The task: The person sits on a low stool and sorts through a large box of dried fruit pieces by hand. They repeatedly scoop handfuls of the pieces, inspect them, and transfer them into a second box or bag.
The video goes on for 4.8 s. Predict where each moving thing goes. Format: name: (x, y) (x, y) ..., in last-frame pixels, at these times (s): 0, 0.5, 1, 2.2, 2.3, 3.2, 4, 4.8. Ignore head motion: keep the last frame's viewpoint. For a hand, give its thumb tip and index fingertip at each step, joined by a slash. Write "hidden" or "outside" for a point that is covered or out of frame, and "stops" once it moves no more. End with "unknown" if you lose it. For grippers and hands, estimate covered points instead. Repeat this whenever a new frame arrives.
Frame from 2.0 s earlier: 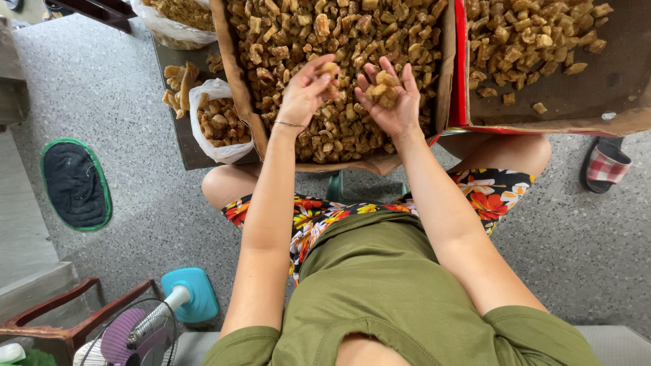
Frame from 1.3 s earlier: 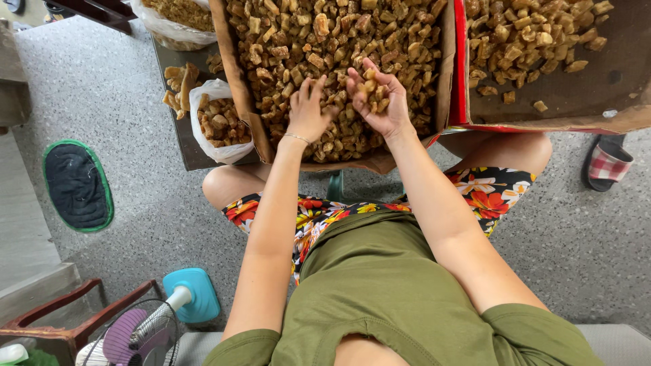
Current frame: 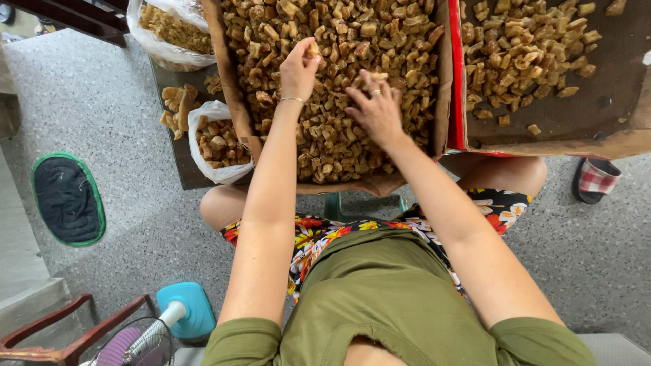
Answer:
handful of dried fruit pieces: (377, 77) (356, 89) (365, 108) (360, 113) (363, 115) (390, 109) (364, 102) (479, 53)
left hand: (317, 59)/(313, 42) (308, 98)/(314, 90) (344, 110)/(341, 90) (332, 106)/(335, 82) (340, 113)/(349, 84) (336, 124)/(335, 104) (340, 84)/(346, 68) (327, 121)/(324, 96)
right hand: (347, 108)/(346, 85) (357, 95)/(361, 85) (393, 82)/(366, 73) (404, 89)/(359, 81) (403, 86)/(362, 81) (404, 92)/(391, 86) (386, 82)/(360, 71) (526, 32)/(485, 32)

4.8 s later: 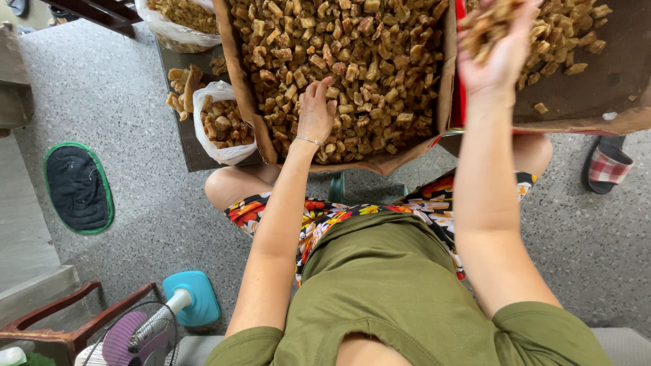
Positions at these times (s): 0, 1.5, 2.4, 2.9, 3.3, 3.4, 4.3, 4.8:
handful of dried fruit pieces: hidden hidden (359, 84) (362, 85) (368, 82) (366, 84) (357, 88) (367, 95)
left hand: (332, 104)/(329, 78) (350, 117)/(374, 89) (354, 69)/(365, 68) (346, 62)/(351, 42) (367, 90)/(358, 75) (366, 91)/(359, 81) (347, 76)/(353, 77) (339, 80)/(347, 65)
right hand: (538, 3)/(495, 5) (405, 124)/(401, 109) (394, 56)/(359, 61) (389, 62)/(355, 58) (390, 62)/(348, 63) (389, 62)/(346, 65) (362, 82)/(361, 74) (392, 69)/(378, 81)

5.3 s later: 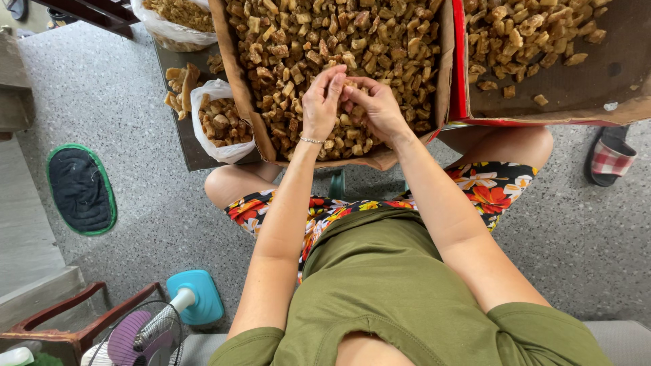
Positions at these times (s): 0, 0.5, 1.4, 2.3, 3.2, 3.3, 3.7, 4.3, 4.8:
handful of dried fruit pieces: (352, 94) (356, 107) (396, 98) (374, 96) (401, 90) (399, 91) (377, 92) (364, 91) (482, 35)
left hand: (341, 78)/(344, 68) (313, 70)/(324, 68) (341, 83)/(348, 70) (363, 73)/(363, 63) (343, 90)/(347, 72) (338, 90)/(337, 66) (364, 98)/(386, 67) (340, 94)/(358, 56) (336, 108)/(315, 82)
right hand: (351, 87)/(345, 83) (360, 87)/(343, 81) (418, 78)/(396, 73) (398, 71)/(370, 68) (425, 72)/(408, 63) (422, 71)/(403, 60) (395, 65)/(375, 57) (388, 68)/(363, 63) (524, 13)/(495, 12)

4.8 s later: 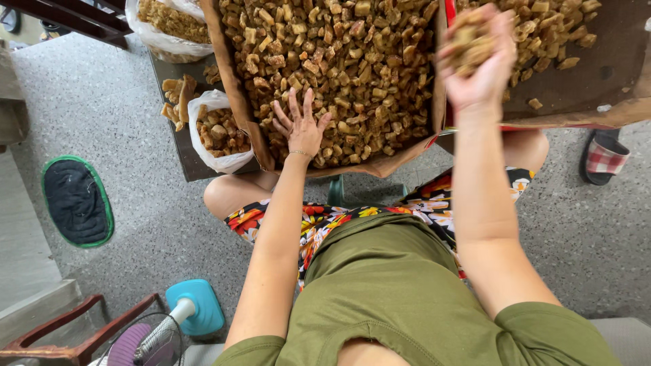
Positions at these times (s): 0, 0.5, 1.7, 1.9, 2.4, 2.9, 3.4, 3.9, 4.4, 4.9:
handful of dried fruit pieces: hidden hidden (372, 64) (367, 78) (359, 86) (368, 84) (365, 100) (355, 111) (346, 115) (361, 103)
left hand: (330, 115)/(309, 90) (328, 112)/(315, 88) (311, 90)/(308, 80) (321, 79)/(322, 66) (328, 84)/(341, 55) (327, 87)/(330, 78) (320, 84)/(328, 83) (348, 97)/(339, 88) (308, 84)/(313, 83) (344, 91)/(341, 75)
right hand: (510, 22)/(482, 21) (403, 1)/outside (378, 62)/(374, 40) (392, 58)/(371, 44) (386, 65)/(356, 58) (393, 64)/(363, 56) (372, 77)/(357, 78) (348, 86)/(346, 95) (352, 97)/(346, 93) (391, 80)/(349, 81)

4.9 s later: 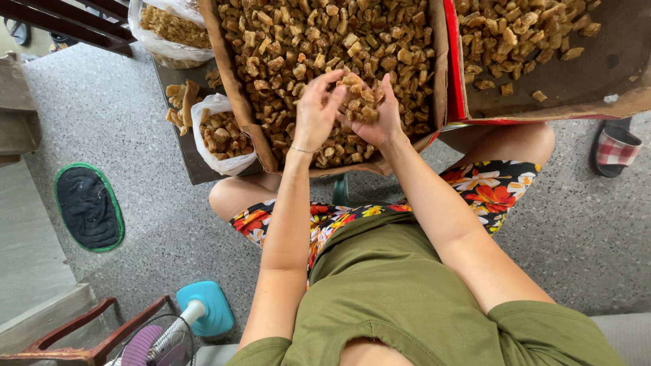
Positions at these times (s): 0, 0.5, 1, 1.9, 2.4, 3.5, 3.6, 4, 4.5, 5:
handful of dried fruit pieces: (360, 100) (415, 57) hidden hidden hidden hidden hidden hidden hidden hidden
handful of dried fruit pieces: hidden hidden hidden (366, 82) (345, 97) (394, 99) (389, 100) (381, 101) (387, 102) (397, 95)
left hand: (342, 88)/(339, 72) (331, 126)/(305, 92) (332, 124)/(306, 94) (306, 79)/(316, 83) (331, 84)/(339, 68) (344, 111)/(338, 86) (340, 110)/(336, 97) (329, 104)/(328, 90) (347, 84)/(361, 66) (361, 107)/(357, 88)
right hand: (390, 76)/(348, 78) (439, 37)/(416, 42) outside (372, 81)/(367, 76) (370, 75)/(344, 73) (412, 76)/(393, 78) (412, 77)/(390, 77) (407, 77)/(378, 72) (402, 78)/(388, 79) (417, 77)/(400, 66)

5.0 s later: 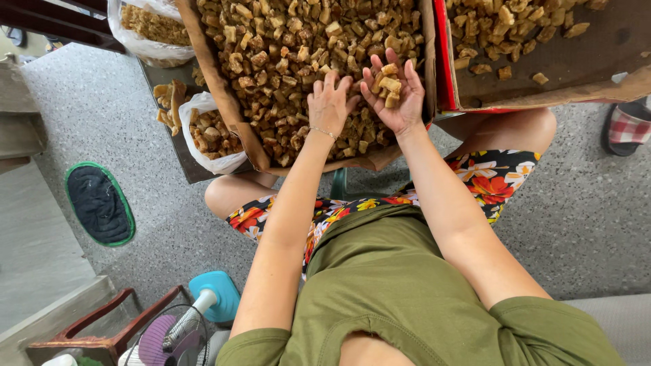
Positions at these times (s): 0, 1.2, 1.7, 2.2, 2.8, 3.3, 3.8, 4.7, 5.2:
handful of dried fruit pieces: (389, 85) (373, 91) (380, 87) (371, 88) (373, 91) (432, 43) hidden hidden hidden
left hand: (354, 99)/(348, 79) (346, 69)/(347, 53) (334, 100)/(329, 95) (345, 86)/(356, 78) (349, 67)/(349, 43) (360, 120)/(340, 85) (357, 126)/(339, 87) (343, 111)/(338, 89) (353, 100)/(363, 63)
right hand: (409, 65)/(390, 54) (398, 64)/(372, 61) (408, 61)/(380, 53) (406, 61)/(373, 53) (402, 63)/(372, 61) (468, 9)/(437, 11) unknown

